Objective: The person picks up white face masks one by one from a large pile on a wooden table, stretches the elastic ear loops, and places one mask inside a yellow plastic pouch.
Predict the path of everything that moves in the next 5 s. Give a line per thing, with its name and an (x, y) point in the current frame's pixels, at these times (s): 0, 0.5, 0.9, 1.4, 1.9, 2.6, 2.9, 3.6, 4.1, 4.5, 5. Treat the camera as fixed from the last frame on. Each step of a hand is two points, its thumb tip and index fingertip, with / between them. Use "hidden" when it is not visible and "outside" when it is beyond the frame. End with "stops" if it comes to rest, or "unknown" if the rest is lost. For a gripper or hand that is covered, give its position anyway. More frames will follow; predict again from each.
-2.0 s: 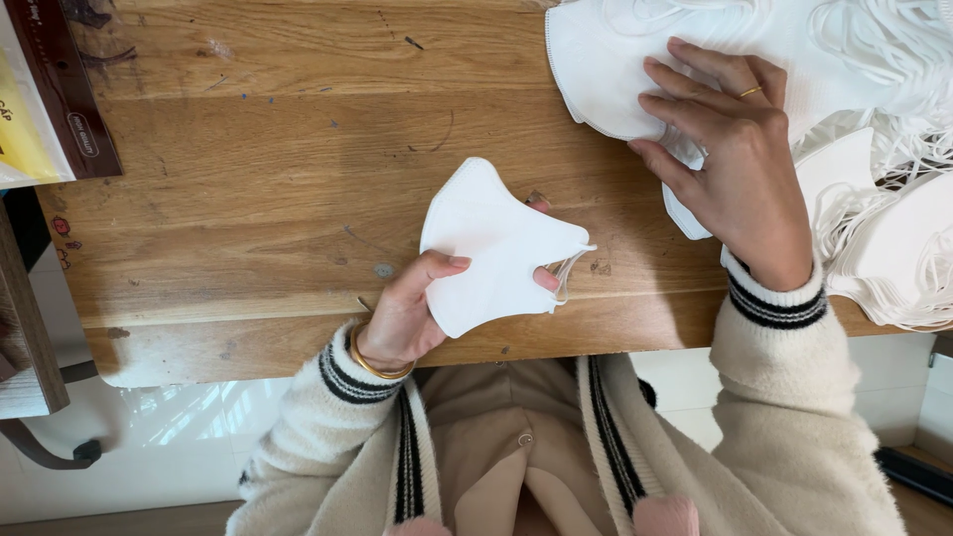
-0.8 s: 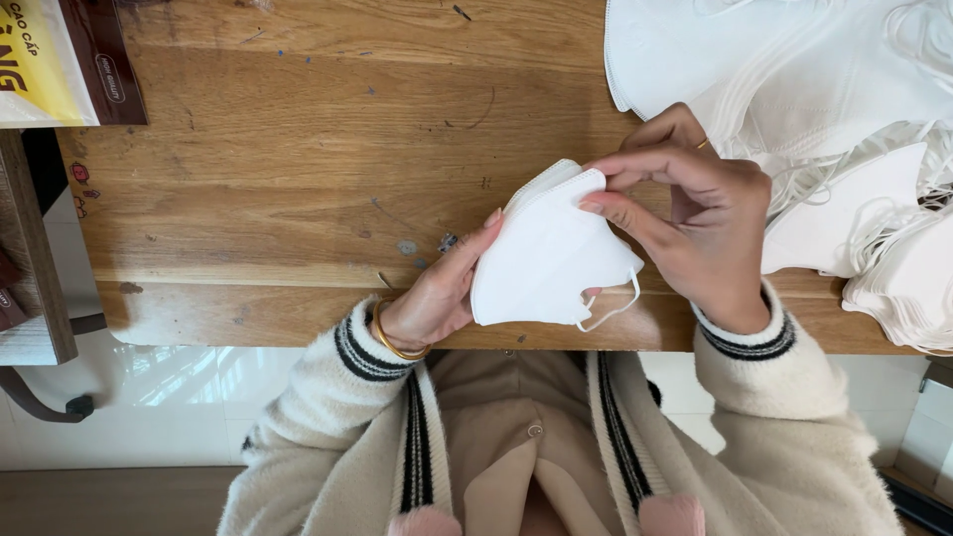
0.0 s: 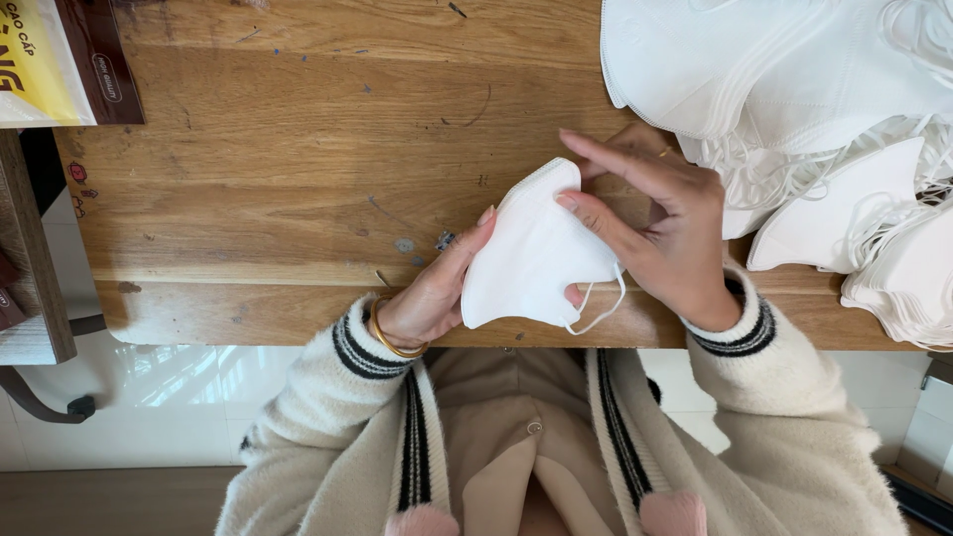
stack of white face masks: (536, 246) (541, 250) (525, 232) (529, 237) (529, 231) (511, 218) (530, 237) (531, 261) (538, 242) stops
white face mask: hidden hidden (686, 64) (686, 64) (693, 59) (567, 280) (540, 251) (534, 263) hidden hidden hidden
left hand: (490, 216)/(551, 217) (511, 244)/(551, 250) (497, 221)/(558, 194) (501, 221)/(574, 196) (484, 202)/(568, 184) (478, 202)/(539, 199) (496, 219)/(549, 216) (491, 231)/(556, 243) (520, 245)/(570, 221) (523, 228)/(578, 196) (503, 210)/(574, 188)
right hand: (557, 199)/(567, 140) (545, 217)/(559, 150) (570, 223)/(591, 132) (656, 137)/(687, 90) (715, 112)/(696, 102) (596, 223)/(611, 185) (576, 202)/(594, 175) (563, 212)/(563, 196) (624, 136)/(653, 91) (655, 135)/(694, 77) (727, 116)/(701, 90)

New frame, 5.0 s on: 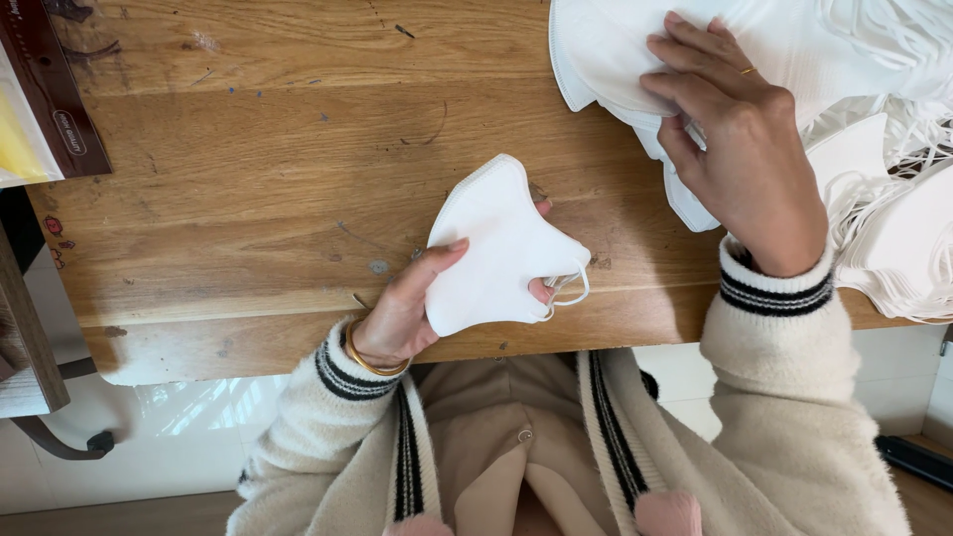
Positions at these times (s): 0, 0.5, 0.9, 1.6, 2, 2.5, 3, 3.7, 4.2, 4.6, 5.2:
stack of white face masks: (499, 249) (486, 236) (483, 227) (488, 257) (503, 261) stops
white face mask: (640, 48) (732, 152) (509, 262) (488, 260) (502, 262) hidden hidden hidden hidden hidden hidden
left hand: (452, 221)/(530, 190) (433, 207)/(518, 184) (446, 223)/(498, 212) (443, 227)/(501, 220) (486, 279)/(527, 256) (479, 275)/(545, 235) (480, 270)/(554, 224) (479, 255)/(547, 215) (464, 214)/(526, 186) (406, 196)/(452, 180) (402, 193)/(450, 177)
right hand: (674, 105)/(645, 82) (874, 184)/(864, 120) (538, 196)/(546, 185) (513, 193)/(520, 154) (522, 194)/(511, 160) (603, 108)/(621, 69) (625, 130)/(680, 49) (631, 127)/(662, 76) (634, 133)/(667, 74) (639, 134)/(664, 67) (631, 134)/(660, 70)

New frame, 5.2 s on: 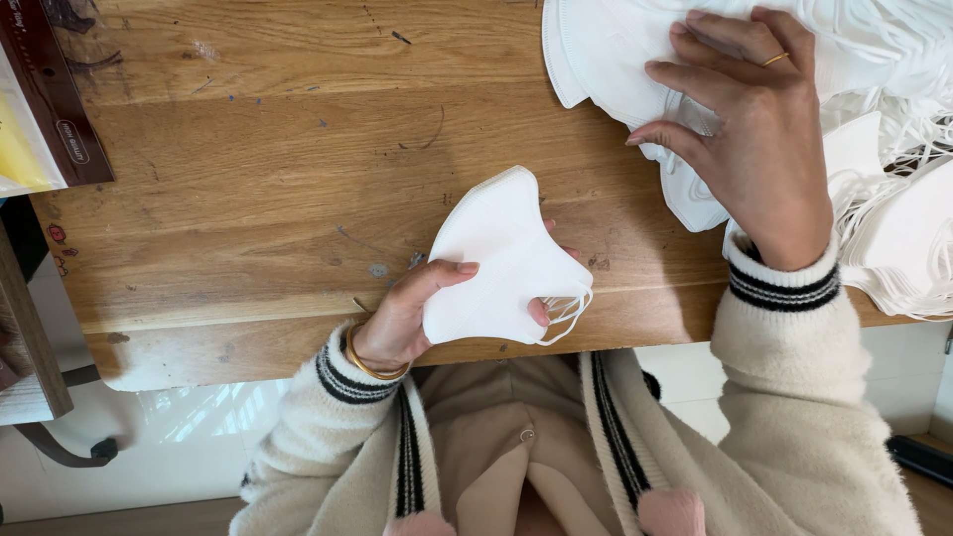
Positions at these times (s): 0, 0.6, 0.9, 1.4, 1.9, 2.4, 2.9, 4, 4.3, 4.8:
stack of white face masks: (500, 261) (499, 261) (492, 255) (484, 241) (495, 259) (500, 286) (505, 289) (475, 239) (478, 237) (478, 231)
white face mask: (648, 52) (646, 50) (655, 31) (506, 283) (500, 270) (503, 288) (506, 290) hidden hidden hidden
white face mask: hidden hidden hidden (601, 95) (601, 95) (601, 95) (601, 95) (601, 95) (616, 86) (655, 247)
left hand: (399, 197)/(446, 181) (445, 229)/(522, 199) (441, 228)/(518, 199) (441, 229)/(506, 226) (450, 234)/(514, 232) (456, 254)/(511, 255) (485, 292)/(523, 269) (439, 246)/(510, 192) (423, 229)/(494, 191) (413, 214)/(474, 192)
right hand: (623, 136)/(651, 72) (658, 105)/(650, 83) (735, 68)/(727, 57) (545, 222)/(539, 212) (524, 200)/(543, 197) (505, 255)/(492, 199) (506, 256)/(497, 210) (600, 154)/(606, 138) (616, 120)/(621, 118) (726, 184)/(714, 182)

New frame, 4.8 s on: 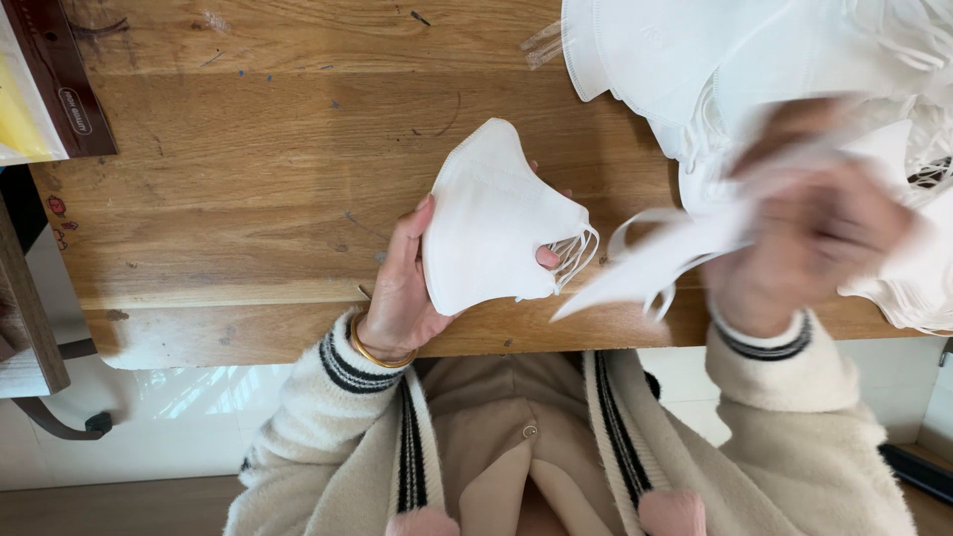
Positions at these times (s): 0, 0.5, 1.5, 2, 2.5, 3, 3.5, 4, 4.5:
stack of white face masks: (494, 220) (503, 226) (511, 253) (516, 249) (521, 248) (523, 257) (526, 250) (500, 230) (521, 261)
white face mask: (685, 246) (517, 244) (512, 256) (518, 252) hidden hidden hidden hidden hidden
white face mask: hidden hidden (669, 59) (669, 59) (669, 59) (669, 59) (712, 72) (546, 289) (524, 276)
left hand: (429, 200)/(491, 181) (452, 223)/(507, 206) (462, 246)/(524, 234) (498, 264)/(528, 243) (494, 258)/(528, 252) (497, 266)/(547, 253) (497, 244)/(559, 236) (458, 224)/(518, 218) (467, 233)/(545, 246)
right hand: (763, 183)/(749, 180) (551, 203)/(555, 205) (539, 224)/(545, 156) (535, 223)/(551, 139) (607, 144)/(651, 62) (667, 131)/(702, 87) (773, 85)/(756, 83) (600, 223)/(606, 203) (564, 218)/(583, 190)

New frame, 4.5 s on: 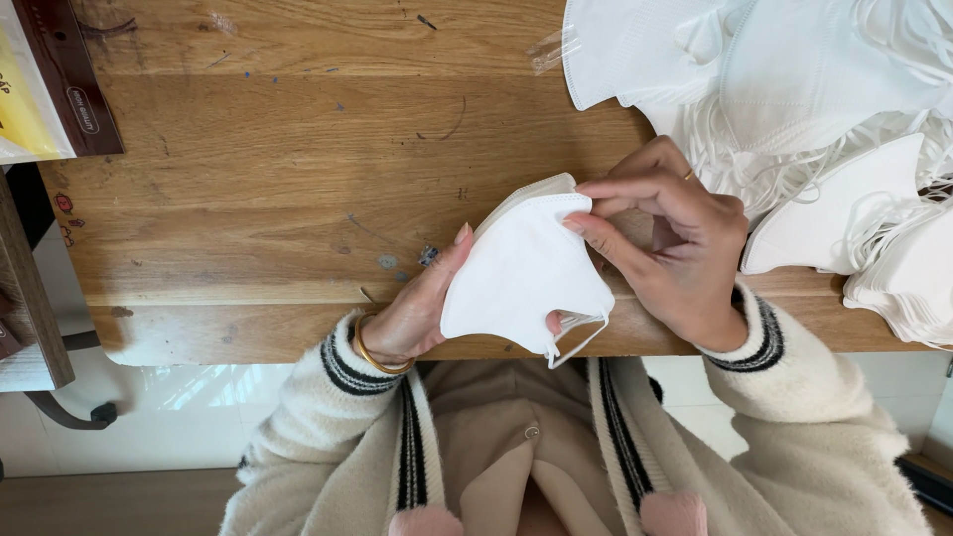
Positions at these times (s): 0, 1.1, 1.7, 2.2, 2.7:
stack of white face masks: (521, 259) (523, 284) (549, 270) (470, 193) (525, 211)
left hand: (467, 229)/(546, 244) (483, 260)/(538, 272) (536, 281)/(472, 307) (468, 216)/(423, 274) (512, 229)/(467, 286)
right hand: (565, 216)/(585, 188) (556, 234)/(548, 199) (564, 220)/(547, 198) (589, 227)/(660, 103) (559, 259)/(534, 155)

